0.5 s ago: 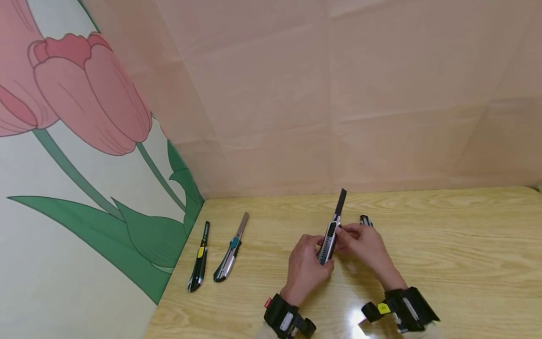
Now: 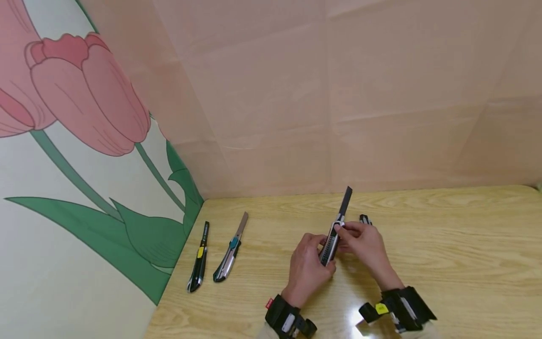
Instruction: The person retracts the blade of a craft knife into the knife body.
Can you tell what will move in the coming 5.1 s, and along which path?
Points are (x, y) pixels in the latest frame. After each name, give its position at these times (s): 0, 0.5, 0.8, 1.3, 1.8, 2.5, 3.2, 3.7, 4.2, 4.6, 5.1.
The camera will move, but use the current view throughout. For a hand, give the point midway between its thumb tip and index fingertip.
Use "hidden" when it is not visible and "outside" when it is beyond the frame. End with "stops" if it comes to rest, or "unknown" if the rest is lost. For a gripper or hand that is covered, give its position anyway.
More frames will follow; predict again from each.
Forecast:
silver and black craft knife with dark blade: (334, 235) (335, 233) (340, 234) (341, 236) (343, 231) (344, 230) (342, 231) (341, 233) stops
right hand: (350, 226) (349, 224) (354, 219) (356, 218) (358, 214) (357, 213) (355, 215) (353, 216) (352, 218) stops

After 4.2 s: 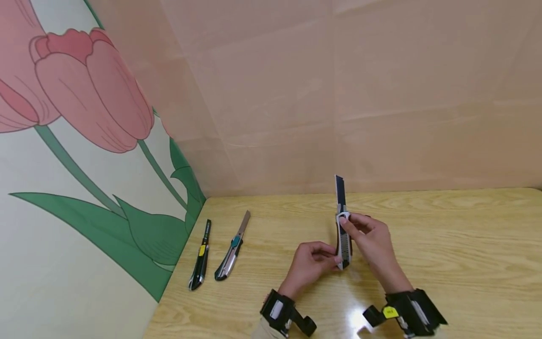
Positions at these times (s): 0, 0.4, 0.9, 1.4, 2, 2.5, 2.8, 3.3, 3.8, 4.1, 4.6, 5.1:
right hand: (355, 218) (355, 218) (354, 220) (353, 219) (351, 222) (351, 222) (350, 223) stops

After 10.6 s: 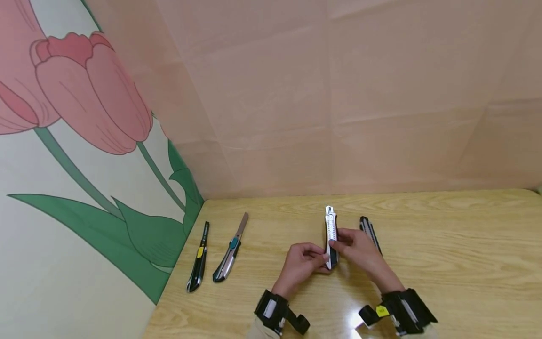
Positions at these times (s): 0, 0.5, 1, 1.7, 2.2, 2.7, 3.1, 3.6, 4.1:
silver and black craft knife with dark blade: (331, 237) (332, 242) (335, 245) (333, 246) (329, 248) (317, 244) stops
left hand: (342, 256) (344, 257) (345, 258) (344, 261) (340, 258) (308, 239) (262, 230) (244, 237) (248, 247)
right hand: (345, 236) (350, 237) (351, 240) (351, 240) (352, 239) (355, 237) (357, 232) (351, 232) (351, 231)

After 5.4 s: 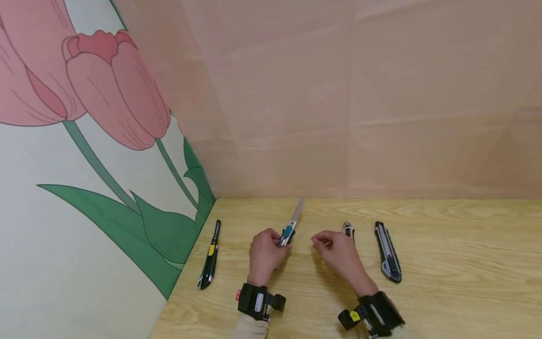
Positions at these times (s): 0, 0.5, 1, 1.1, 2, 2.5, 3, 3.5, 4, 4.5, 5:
silver craft knife with teal slider: (285, 239) (306, 238) (313, 236) (314, 236) (321, 235) (328, 235) (331, 234) (334, 231) (331, 231) stops
left hand: (299, 244) (321, 243) (329, 242) (329, 242) (336, 241) (341, 246) (337, 251) (337, 257) (336, 255) (340, 259) (339, 260)
right hand: (327, 240) (330, 232) (333, 230) (333, 230) (337, 225) (342, 224) (347, 222) (350, 220) (348, 219) stops

